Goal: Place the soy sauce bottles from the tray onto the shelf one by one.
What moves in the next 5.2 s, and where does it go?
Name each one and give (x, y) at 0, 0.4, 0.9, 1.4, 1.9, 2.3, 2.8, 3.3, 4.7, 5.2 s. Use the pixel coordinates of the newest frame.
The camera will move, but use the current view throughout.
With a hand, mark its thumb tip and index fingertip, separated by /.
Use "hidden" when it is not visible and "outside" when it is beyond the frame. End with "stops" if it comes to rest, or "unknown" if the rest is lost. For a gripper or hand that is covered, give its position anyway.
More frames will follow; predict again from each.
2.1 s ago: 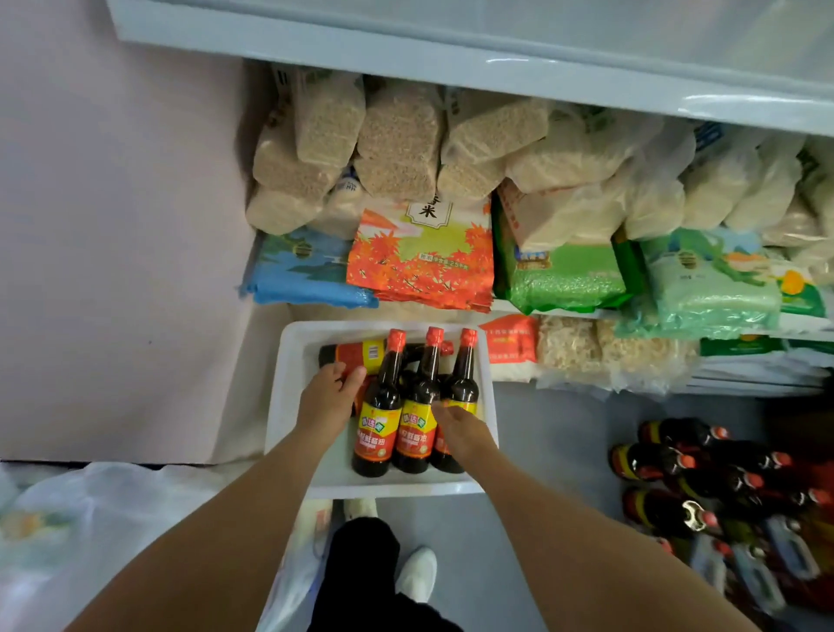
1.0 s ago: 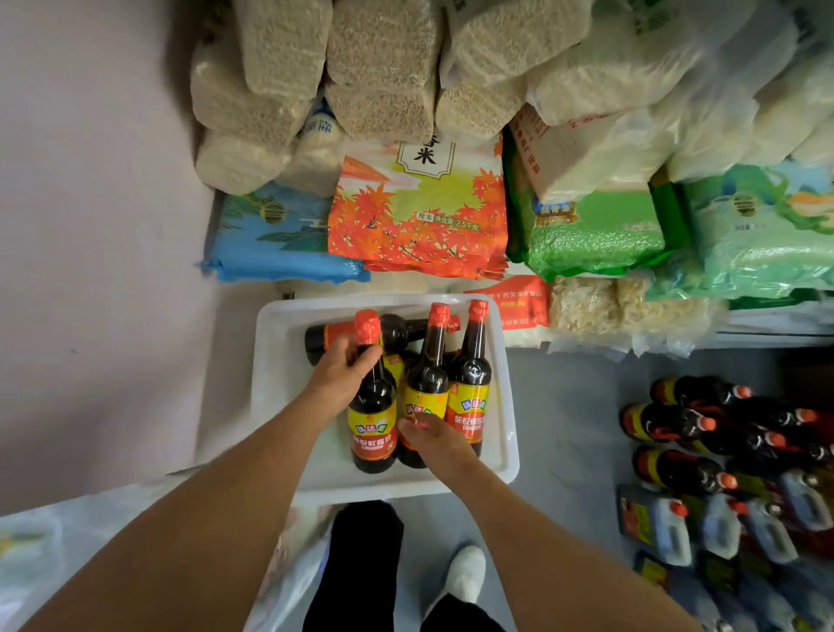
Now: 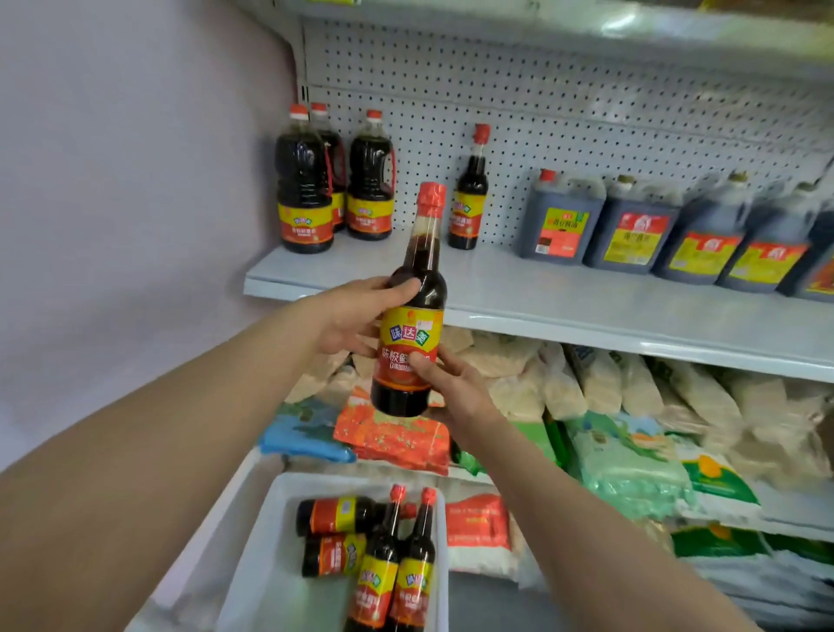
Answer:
slim soy sauce bottle with red cap: (410, 319) (409, 225) (418, 203) (428, 187) (435, 185) (435, 184) (438, 186) (453, 188) stops
slim soy sauce bottle with red cap: (469, 195) (469, 195) (469, 195) (469, 195) (469, 195) (469, 195) (474, 196) (488, 196) stops
left hand: (421, 285)/(416, 289) (414, 243)/(400, 228) (425, 220)/(416, 204) (434, 203)/(425, 193) (442, 200)/(432, 190) (442, 199)/(433, 190) (441, 219)/(426, 204) (456, 220)/(441, 206) (454, 225)/(445, 210) (415, 255)/(406, 249)
right hand: (407, 359)/(410, 344) (408, 268)/(411, 254) (419, 248)/(433, 239) (427, 245)/(443, 226) (435, 244)/(449, 226) (436, 233)/(450, 223) (463, 228)/(484, 221) (471, 229)/(494, 221) (474, 220)/(504, 222) (455, 259)/(466, 247)

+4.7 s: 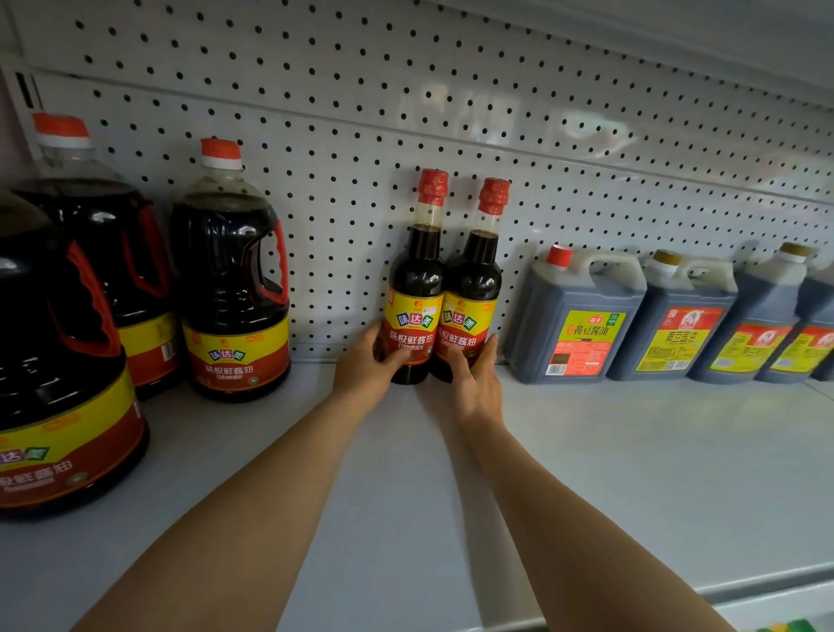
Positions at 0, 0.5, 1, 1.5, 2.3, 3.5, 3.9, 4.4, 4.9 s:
slim soy sauce bottle with red cap: (416, 289) (404, 274) stops
slim soy sauce bottle with red cap: hidden hidden outside outside outside hidden hidden (520, 472) (442, 342)
left hand: (413, 348)/(388, 314) (362, 481)/(335, 450) outside outside outside outside outside (494, 499)/(433, 419) (438, 377)/(400, 333)
right hand: (451, 340)/(494, 330) (443, 449)/(453, 408) outside outside outside outside outside (444, 540)/(482, 462) (409, 418)/(445, 366)

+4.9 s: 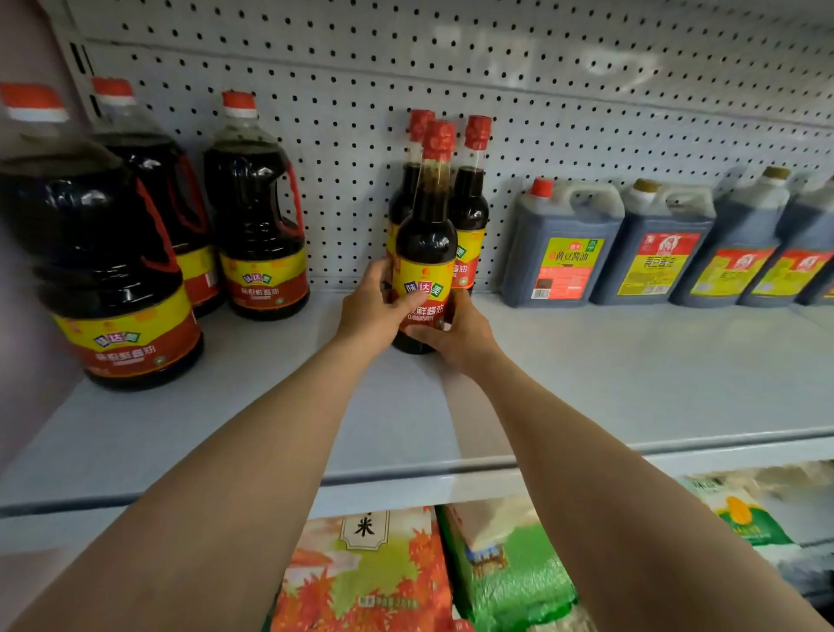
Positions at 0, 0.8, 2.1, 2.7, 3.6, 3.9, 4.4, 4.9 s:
slim soy sauce bottle with red cap: outside outside outside outside outside outside (703, 452) (536, 304)
left hand: (426, 289)/(397, 257) (411, 402)/(375, 363) outside outside outside outside (730, 556)/(605, 405) (541, 350)/(501, 300)
right hand: (406, 326)/(437, 288) (427, 407)/(442, 367) outside outside outside outside (635, 556)/(626, 484) (505, 381)/(515, 352)

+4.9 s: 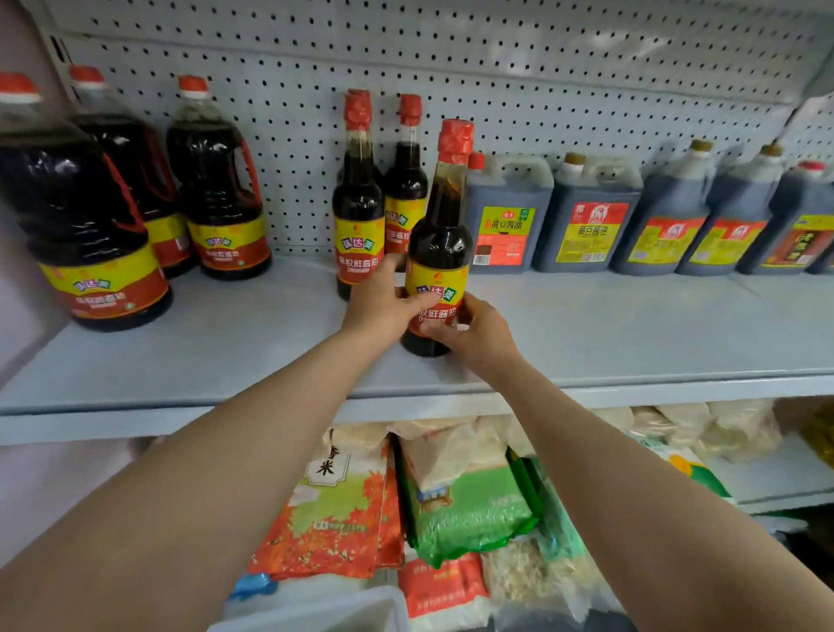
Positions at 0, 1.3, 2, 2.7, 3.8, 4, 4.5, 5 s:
slim soy sauce bottle with red cap: (439, 257) (423, 224) stops
left hand: (441, 296)/(414, 255) (387, 336)/(371, 325) (329, 627)/(304, 566) outside outside outside outside (399, 607)/(401, 558)
right hand: (416, 324)/(436, 303) (422, 351)/(449, 317) outside/(409, 566) outside/(389, 623) outside outside outside outside

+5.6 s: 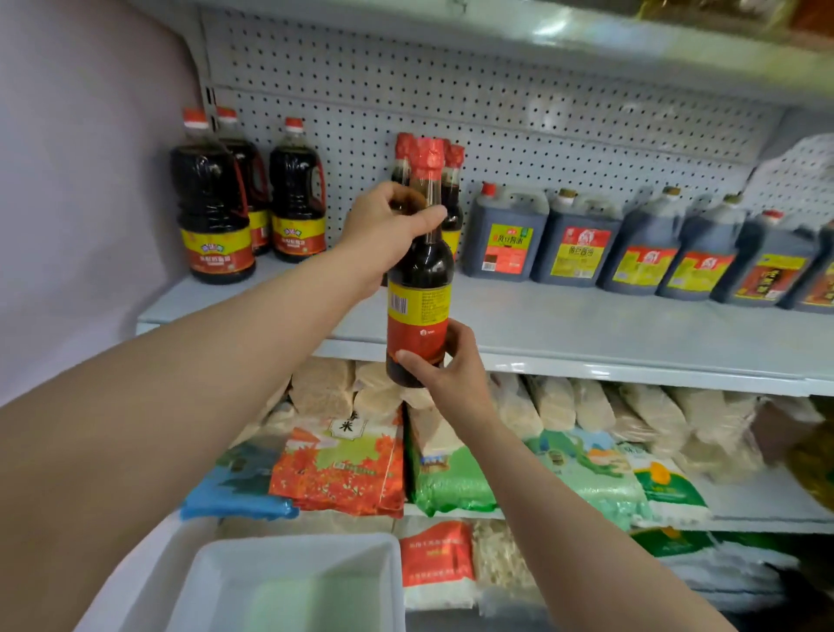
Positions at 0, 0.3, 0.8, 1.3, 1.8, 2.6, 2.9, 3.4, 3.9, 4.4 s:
slim soy sauce bottle with red cap: (420, 284) (423, 261) (395, 264) (402, 254) (404, 246) (398, 252) stops
slim soy sauce bottle with red cap: (287, 615) (287, 615) (287, 615) (287, 615) (287, 615) (287, 615) (287, 615) outside outside (311, 606)
left hand: (445, 212)/(425, 203) (457, 195)/(427, 179) (412, 224)/(395, 214) (390, 299)/(390, 270) (400, 297)/(376, 273) (321, 547)/(307, 514) (328, 617)/(318, 583) outside outside (342, 565)/(331, 546)
right hand: (398, 356)/(436, 324) (382, 318)/(426, 291) (378, 319)/(402, 288) (390, 298)/(414, 286) (414, 292)/(426, 279) (370, 550)/(382, 509) (372, 615)/(383, 572) outside/(388, 602) outside/(395, 609) (363, 629)/(376, 577)

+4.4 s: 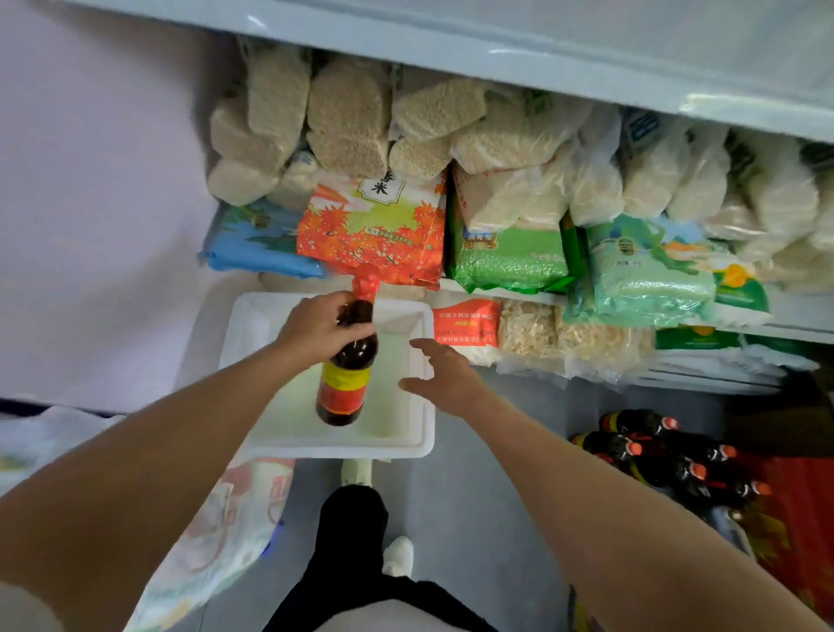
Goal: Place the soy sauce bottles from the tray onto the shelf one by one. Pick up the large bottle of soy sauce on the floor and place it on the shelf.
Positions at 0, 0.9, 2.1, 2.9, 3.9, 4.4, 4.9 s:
slim soy sauce bottle with red cap: (348, 358) outside outside outside hidden hidden hidden
left hand: (378, 329)/(366, 310) (658, 4)/outside outside outside outside (824, 498)/(826, 456) (656, 455)/(658, 432)
right hand: (399, 382)/(412, 342) (540, 104)/(599, 51) (574, 6)/outside outside outside outside (653, 490)/(669, 494)

